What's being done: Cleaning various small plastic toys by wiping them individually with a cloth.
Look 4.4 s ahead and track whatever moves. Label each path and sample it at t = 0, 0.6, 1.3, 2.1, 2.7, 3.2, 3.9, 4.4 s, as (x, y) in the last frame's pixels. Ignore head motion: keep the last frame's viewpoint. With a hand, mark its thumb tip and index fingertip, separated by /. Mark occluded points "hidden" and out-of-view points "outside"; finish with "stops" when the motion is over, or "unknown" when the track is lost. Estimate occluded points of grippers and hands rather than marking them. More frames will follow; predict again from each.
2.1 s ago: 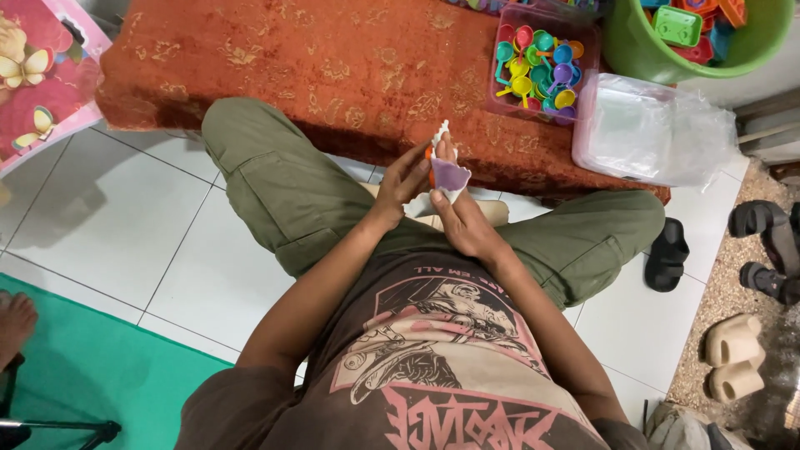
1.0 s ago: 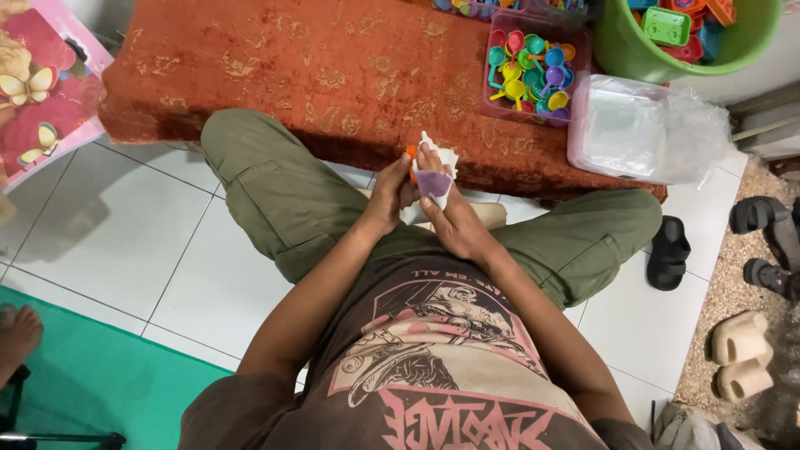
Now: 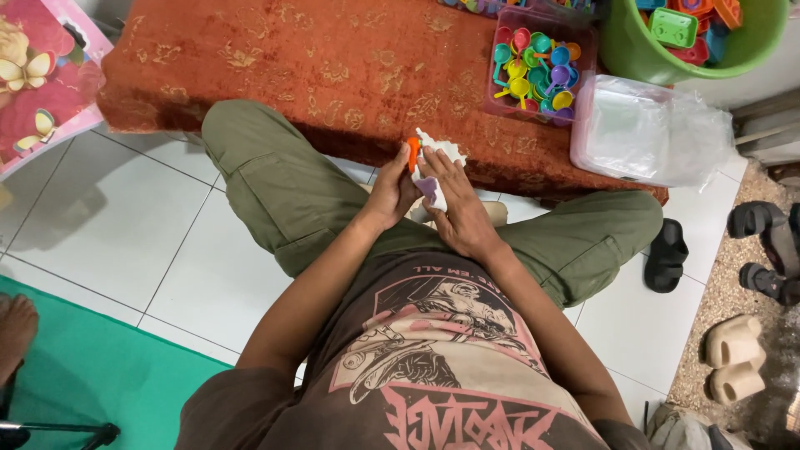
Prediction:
orange toy stove: (414, 154) (409, 153) (409, 155) (409, 157) (429, 145) (429, 77) (419, 69) (419, 69)
purple and white cloth: (434, 175) (437, 174) (442, 164) (483, 162) (452, 152) (480, 144) (441, 113) (435, 118)
left hand: (406, 145)/(426, 150) (388, 139)/(419, 142) (435, 167)/(440, 152) (396, 149)/(415, 129) (432, 161)/(438, 126) (428, 72)/(425, 61) (434, 78)/(443, 77) (430, 84)/(449, 89)
right hand: (421, 202)/(417, 158) (427, 197)/(423, 157) (435, 171)/(428, 141) (521, 163)/(494, 163) (447, 150)/(434, 145) (523, 137)/(506, 131) (468, 115)/(492, 69) outside

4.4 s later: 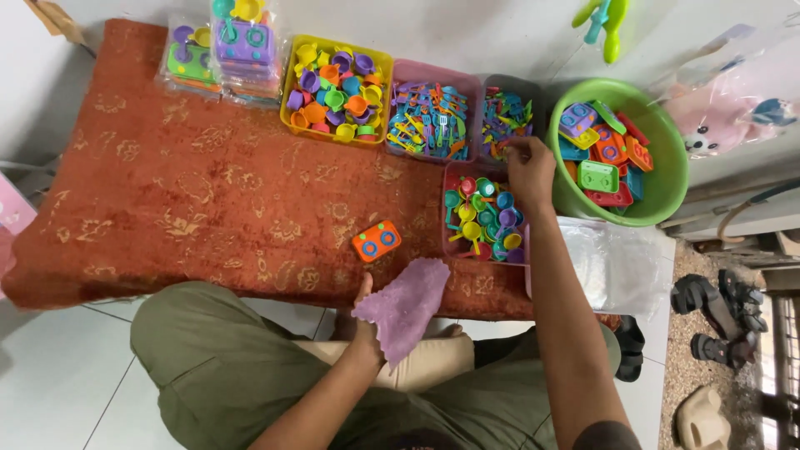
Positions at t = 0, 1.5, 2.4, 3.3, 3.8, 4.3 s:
purple and white cloth: (404, 306) (396, 344) (396, 366) stops
left hand: (396, 275)/(415, 269) (386, 314)/(406, 315) (374, 336)/(395, 347) (370, 330)/(401, 337) (370, 331)/(407, 335) (370, 331)/(402, 343)
right hand: (508, 152)/(508, 144) (413, 338)/(401, 337) (413, 370)/(399, 372) (402, 374)/(395, 376) (413, 364)/(409, 363) (404, 374)/(397, 375)

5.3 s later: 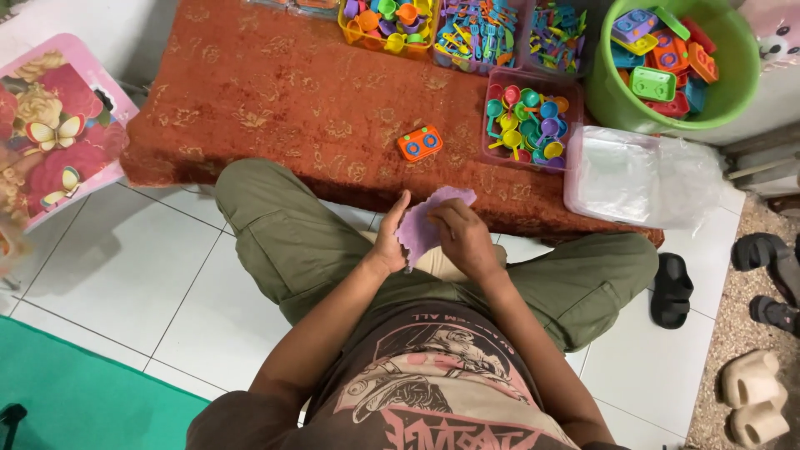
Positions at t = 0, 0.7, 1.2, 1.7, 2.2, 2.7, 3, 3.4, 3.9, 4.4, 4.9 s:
small orange toy utensils: hidden (426, 215) (432, 213) (423, 220) hidden hidden hidden (411, 224) hidden hidden hidden
left hand: (406, 192)/(438, 200) (402, 193)/(432, 200) (390, 188)/(430, 195) (408, 190)/(437, 197) (407, 193)/(418, 223) (400, 187)/(421, 208) (399, 191)/(419, 207) (391, 187)/(420, 190) (398, 200)/(415, 207) (423, 221)/(435, 209) (426, 223)/(433, 208)
right hand: (435, 218)/(429, 218) (431, 220)/(423, 220) (477, 202)/(485, 193) (426, 218)/(430, 213) (425, 232)/(427, 216) (423, 223)/(413, 204) (423, 227)/(412, 211) (418, 241)/(422, 223) (446, 233)/(442, 217) (445, 236)/(445, 221) (451, 234)/(441, 221)

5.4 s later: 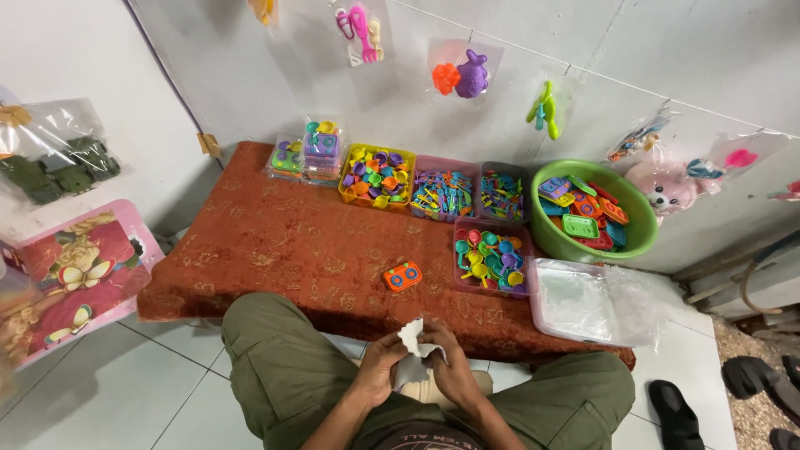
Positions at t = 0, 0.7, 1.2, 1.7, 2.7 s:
right hand: (436, 357)/(416, 345) (432, 357)/(418, 340) (435, 349)/(415, 343) (430, 355)/(413, 338) (436, 331)/(450, 306)

